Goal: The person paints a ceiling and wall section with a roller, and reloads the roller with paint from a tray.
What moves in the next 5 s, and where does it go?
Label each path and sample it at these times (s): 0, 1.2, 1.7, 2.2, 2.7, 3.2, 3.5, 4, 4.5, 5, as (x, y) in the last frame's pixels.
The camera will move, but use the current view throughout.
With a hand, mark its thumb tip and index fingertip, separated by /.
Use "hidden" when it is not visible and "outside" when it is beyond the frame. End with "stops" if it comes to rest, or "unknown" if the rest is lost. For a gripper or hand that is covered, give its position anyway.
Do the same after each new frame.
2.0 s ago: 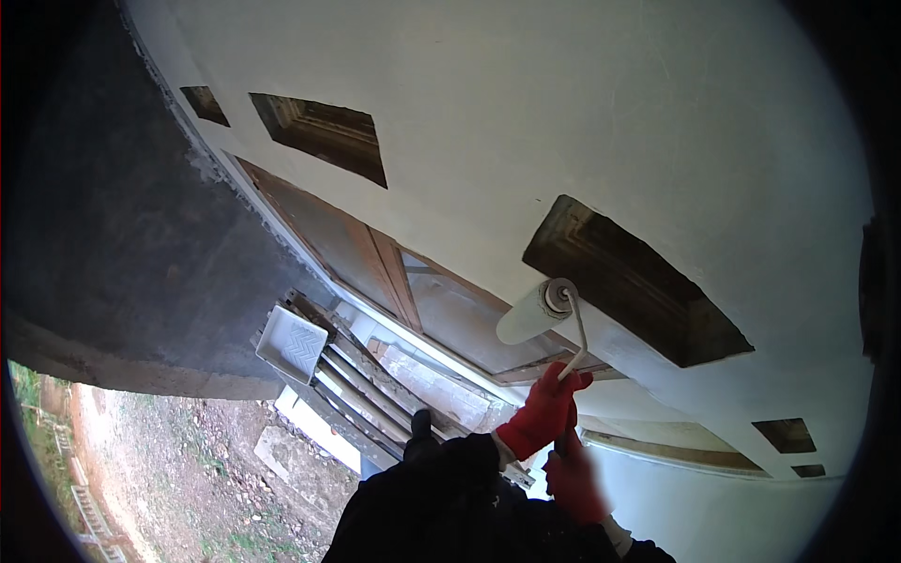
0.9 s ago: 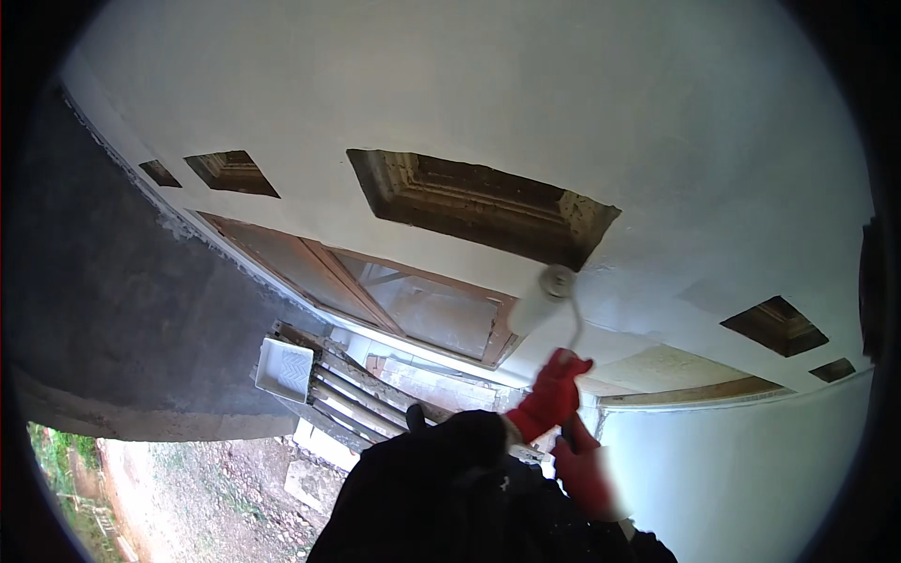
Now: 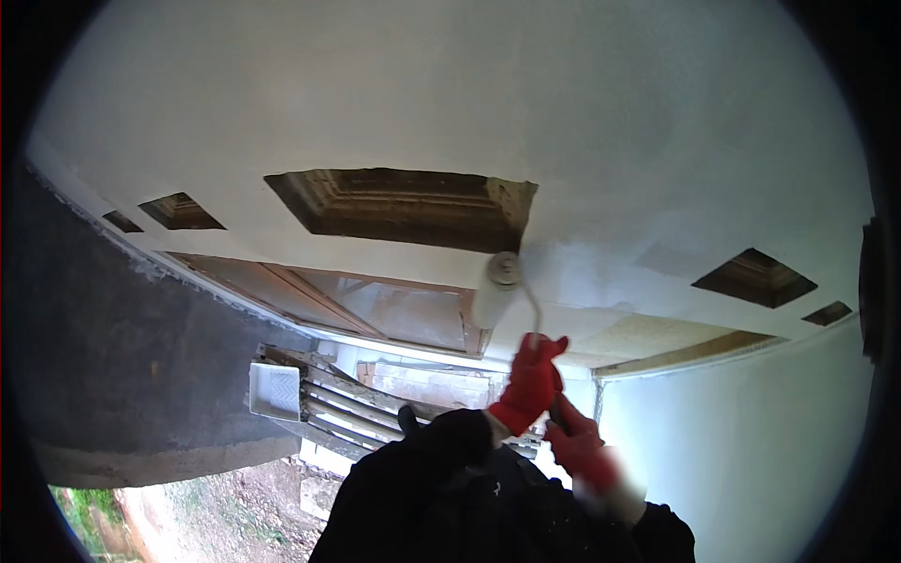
paint roller: (496, 291) (706, 322) (685, 318) (765, 334) (782, 340) (779, 335) (804, 334) (684, 315) (785, 343) (797, 343)
left hand: (559, 340)/(553, 349) (707, 374)/(703, 380) (688, 375)/(685, 376) (683, 411)/(693, 389) (662, 409)/(670, 388) (648, 405)/(656, 389) (627, 391)/(636, 376) (606, 403)/(610, 395) (596, 385)/(597, 386) (641, 401)/(650, 395)
right hand: (550, 427)/(556, 390) (669, 431)/(678, 409) (649, 433)/(661, 412) (716, 410)/(723, 395) (742, 396)/(742, 388) (740, 395)/(743, 386) (775, 372)/(773, 374) (653, 436)/(667, 411) (746, 394)/(748, 384) (758, 391)/(763, 380)

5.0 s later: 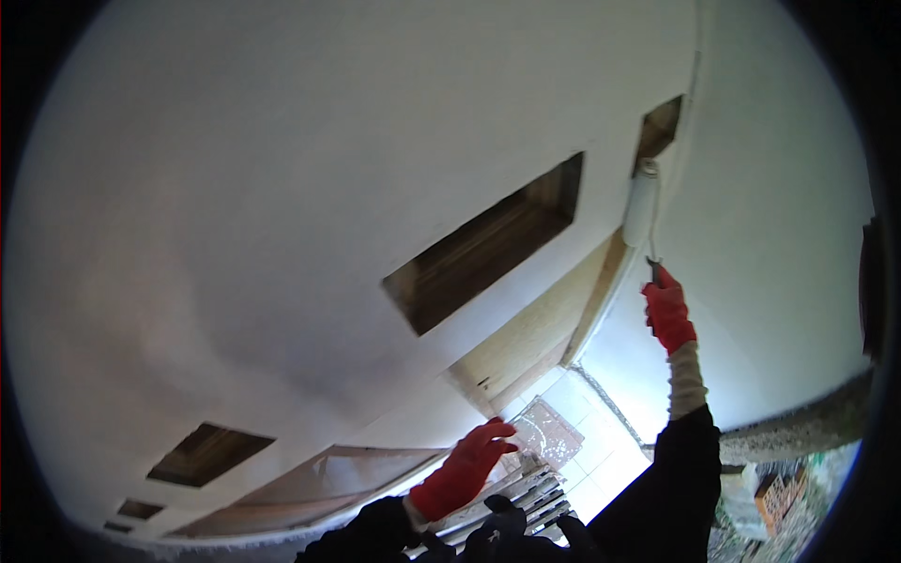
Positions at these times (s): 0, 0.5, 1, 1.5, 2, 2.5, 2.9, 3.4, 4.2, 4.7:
paint roller: (642, 204) (444, 365) (227, 502) (218, 505) (172, 527) (210, 509) (175, 527) (169, 531) (167, 532) (161, 532)
left hand: (495, 444)/(504, 429) (467, 467)/(468, 453) (265, 506)/(266, 495) (258, 509)/(254, 504) (198, 526)/(196, 523) (235, 522)/(236, 515) (197, 527)/(199, 525) (193, 526)/(191, 526) (188, 532)/(187, 530) (182, 533)/(181, 532)
right hand: (645, 290)/(643, 272) (540, 471)/(525, 438) (308, 542)/(291, 519) (289, 548)/(285, 535) (233, 559)/(221, 541) outside/(260, 541) (238, 560)/(225, 541) (221, 556)/(213, 539) outside/(208, 549) outside/(203, 551)

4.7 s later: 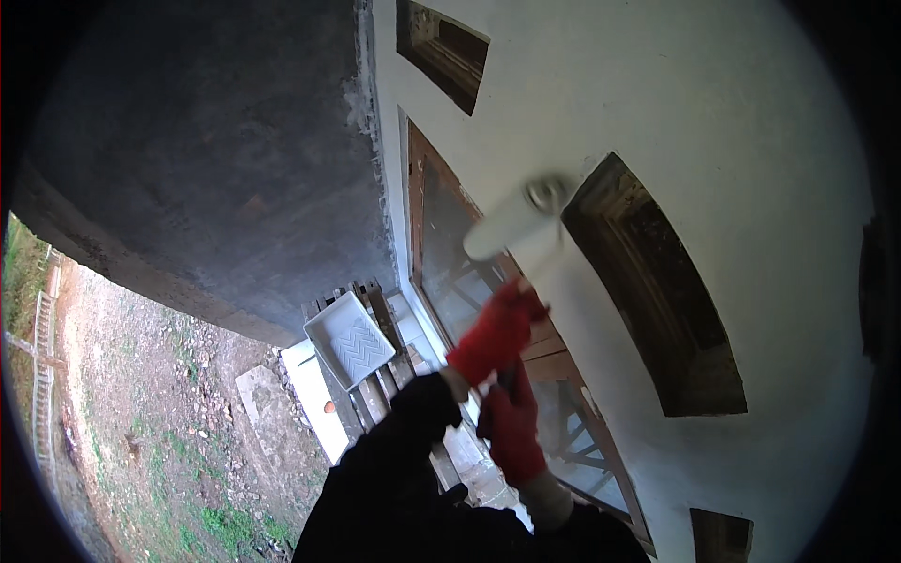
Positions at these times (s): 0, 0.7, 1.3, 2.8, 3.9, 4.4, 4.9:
paint roller: (512, 221) (480, 171) (527, 282) (473, 165) (457, 159) (435, 135) (439, 137)
left hand: (535, 301)/(536, 296) (513, 255)/(512, 247) (547, 355)/(544, 359) (487, 232)/(491, 229) (475, 209)/(481, 209) (471, 186)/(470, 186) (471, 189)/(470, 188)
right hand: (494, 391)/(509, 353) (476, 338)/(492, 303) (508, 437)/(522, 402) (444, 311)/(463, 281) (440, 281)/(465, 248) (448, 267)/(464, 234) (438, 263)/(455, 235)

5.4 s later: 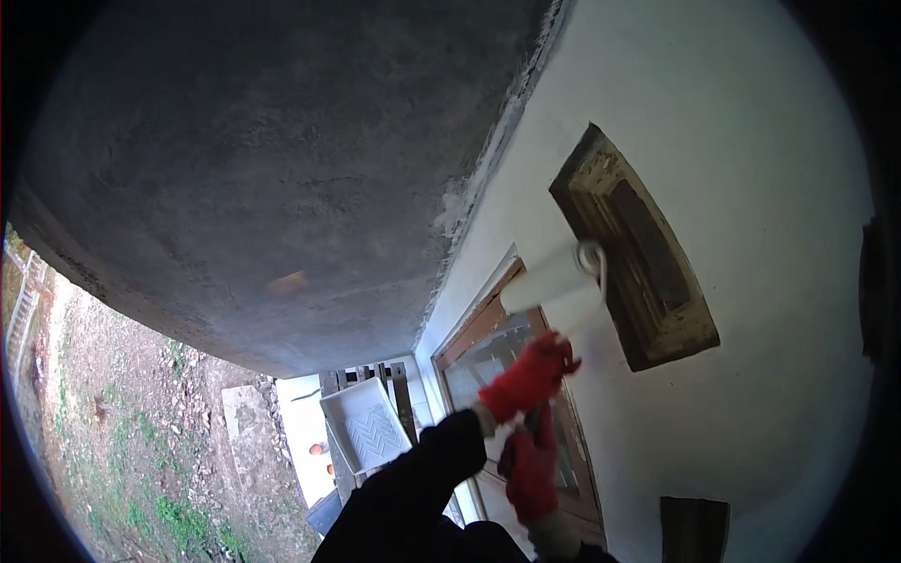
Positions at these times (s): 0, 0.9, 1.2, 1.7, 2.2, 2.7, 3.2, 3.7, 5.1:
paint roller: (548, 280) (536, 253) (497, 177) (497, 172) (497, 188) (436, 247) (491, 255) (486, 200) (519, 232)
left hand: (567, 349)/(567, 343) (547, 307)/(547, 307) (513, 233)/(511, 235) (516, 235)/(510, 244) (521, 252)/(519, 261) (453, 337)/(483, 365) (500, 330)/(525, 341) (492, 251)/(509, 273) (537, 279)/(543, 283)
right hand: (522, 428)/(542, 393) (510, 385)/(528, 353) (491, 296)/(505, 273) (479, 280)/(485, 268) (491, 306)/(498, 287) (493, 431)/(497, 385) (519, 419)/(533, 386) (502, 329)/(499, 317) (530, 359)/(524, 368)

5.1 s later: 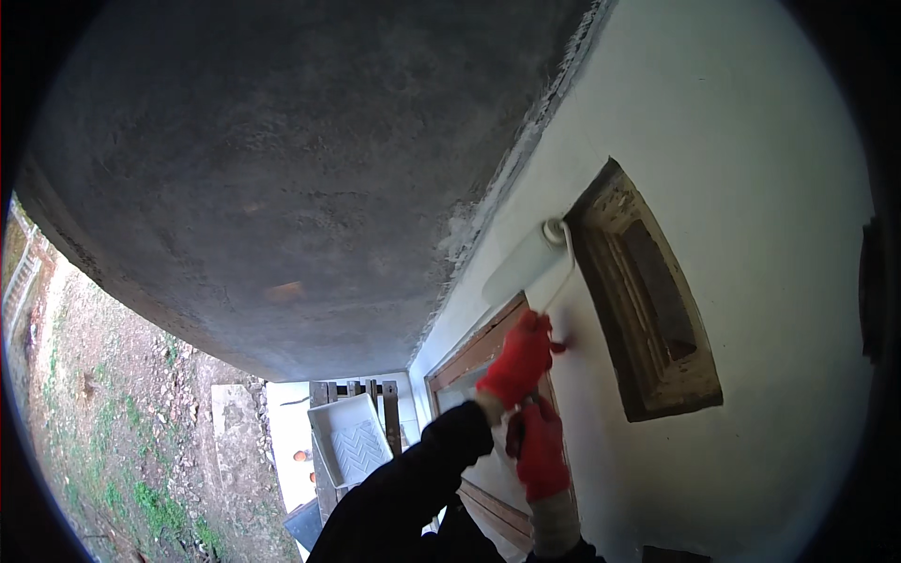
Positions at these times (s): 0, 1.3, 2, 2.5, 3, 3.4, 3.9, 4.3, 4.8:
paint roller: (524, 265) (496, 212) (512, 235) (520, 249) (503, 204) (554, 374) (547, 235) (563, 438) (576, 502)
left hand: (539, 315)/(544, 319) (512, 287)/(509, 293) (528, 319)/(528, 321) (529, 325)/(526, 332) (520, 273)/(517, 281) (546, 467)/(544, 470) (528, 339)/(527, 351) (542, 522)/(537, 527) outside
right hand: (523, 398)/(516, 407) (491, 333)/(481, 335) (506, 361)/(496, 362) (505, 374)/(494, 379) (501, 325)/(492, 329) (511, 509)/(511, 499) (502, 398)/(492, 398) outside/(498, 558) outside

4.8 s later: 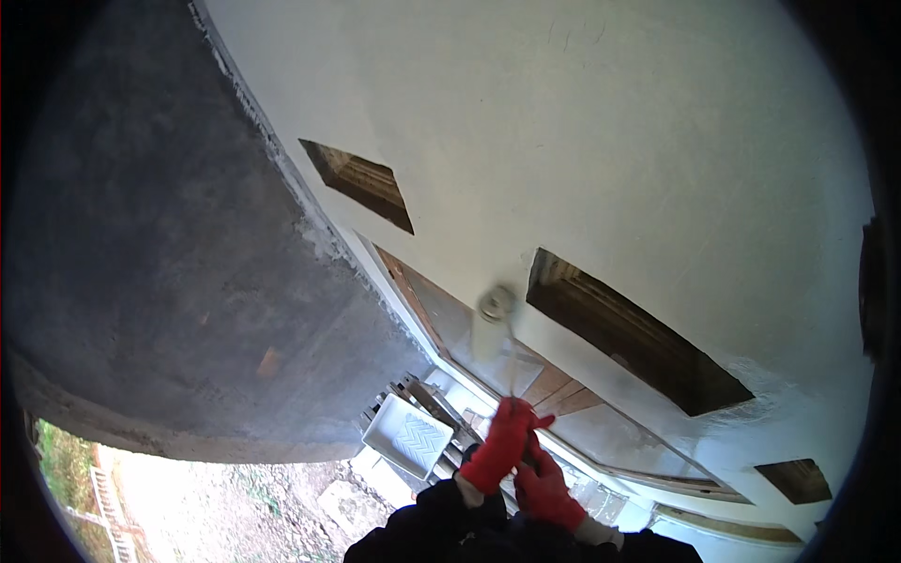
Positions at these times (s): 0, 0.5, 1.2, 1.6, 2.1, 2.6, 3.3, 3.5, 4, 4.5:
paint roller: (490, 325) (433, 325) (653, 436) (721, 483) (740, 490) (789, 528) (789, 531) hidden hidden hidden
left hand: (525, 409)/(525, 407) (448, 333)/(451, 341) (647, 526)/(645, 523) (670, 557)/(664, 556) (674, 541)/(679, 539) outside/(721, 558) outside/(719, 561) outside outside unknown
right hand: (517, 465)/(516, 450) (449, 389)/(447, 390) outside/(630, 544) outside (637, 557)/(631, 560) (719, 557)/(710, 557) (733, 551)/(725, 554) (750, 560)/outside (759, 561)/outside unknown

